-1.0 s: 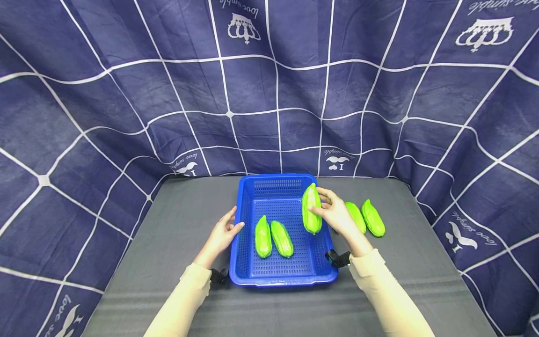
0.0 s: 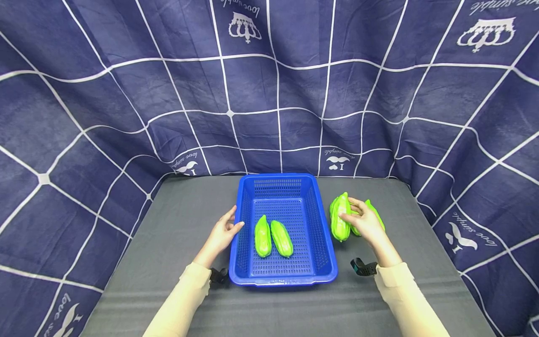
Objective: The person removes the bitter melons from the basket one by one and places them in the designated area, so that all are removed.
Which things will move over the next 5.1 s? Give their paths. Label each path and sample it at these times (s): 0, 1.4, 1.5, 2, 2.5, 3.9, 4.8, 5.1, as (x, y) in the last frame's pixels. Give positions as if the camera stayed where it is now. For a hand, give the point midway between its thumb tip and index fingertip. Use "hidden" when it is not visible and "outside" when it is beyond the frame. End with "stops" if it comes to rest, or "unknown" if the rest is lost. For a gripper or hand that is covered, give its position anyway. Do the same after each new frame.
green bitter melon: (340, 218) (345, 252) (346, 253) (347, 251) stops
right hand: (344, 207) (343, 242) (344, 243) (344, 241) (346, 241) (318, 208) (286, 209) (279, 214)

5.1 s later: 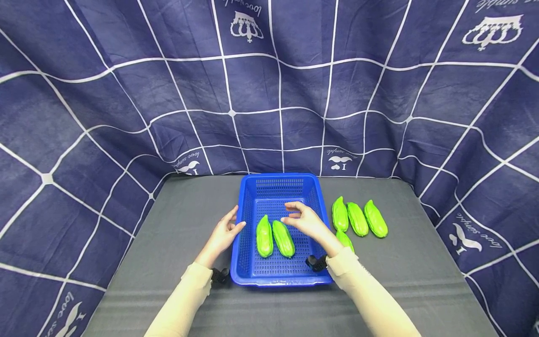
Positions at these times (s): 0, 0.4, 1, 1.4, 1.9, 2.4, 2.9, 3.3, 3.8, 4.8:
green bitter melon: (283, 239) (283, 239) (283, 239) (283, 239) (283, 239) (282, 238) (280, 231) (281, 223) (286, 220) (321, 209)
right hand: (281, 214) (275, 223) (273, 232) (276, 236) (276, 235) (277, 234) (275, 226) (278, 218) (285, 215) (323, 204)

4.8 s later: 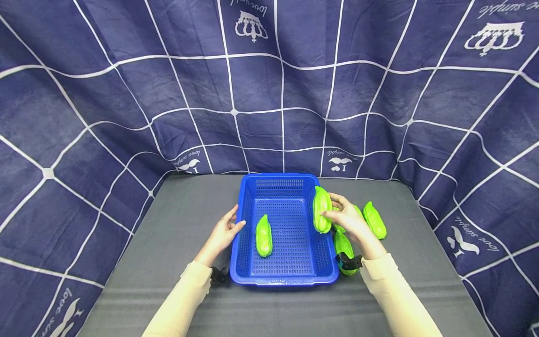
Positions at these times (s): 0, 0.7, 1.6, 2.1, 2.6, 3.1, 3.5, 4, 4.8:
green bitter melon: (322, 210) (339, 216) (357, 226) (362, 235) (365, 247) (365, 254) (364, 257) stops
right hand: (323, 205) (342, 211) (361, 222) (365, 230) (368, 242) (367, 249) (366, 251) (363, 251) (366, 247)

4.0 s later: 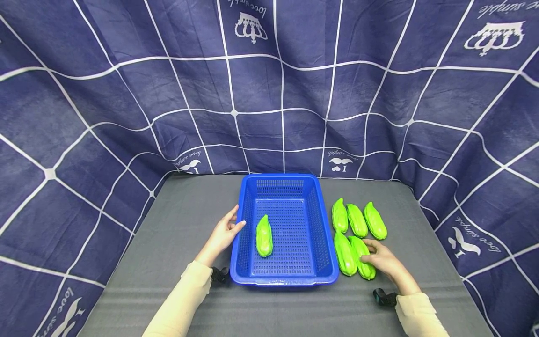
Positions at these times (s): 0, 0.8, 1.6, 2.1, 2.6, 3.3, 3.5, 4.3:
right hand: (363, 252) (366, 247) (361, 225) (345, 208) (323, 202) (289, 207) (283, 210) (269, 220)

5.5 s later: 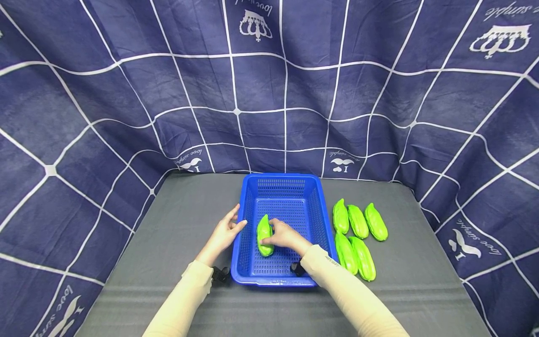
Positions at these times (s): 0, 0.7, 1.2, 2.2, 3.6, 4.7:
green bitter melon: (265, 237) (266, 236) (266, 235) (272, 221) (336, 213) (372, 229)
right hand: (261, 236) (261, 239) (261, 237) (269, 221) (339, 213) (377, 232)

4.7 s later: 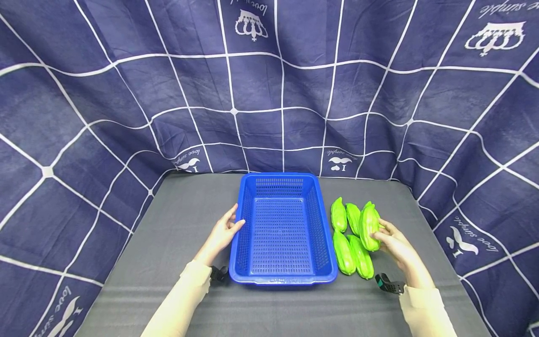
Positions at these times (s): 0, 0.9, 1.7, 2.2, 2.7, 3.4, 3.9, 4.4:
green bitter melon: (370, 227) (379, 241) (379, 252) stops
right hand: (375, 230) (384, 244) (384, 252) (381, 253) (380, 254) (380, 250) (385, 241) (383, 227)

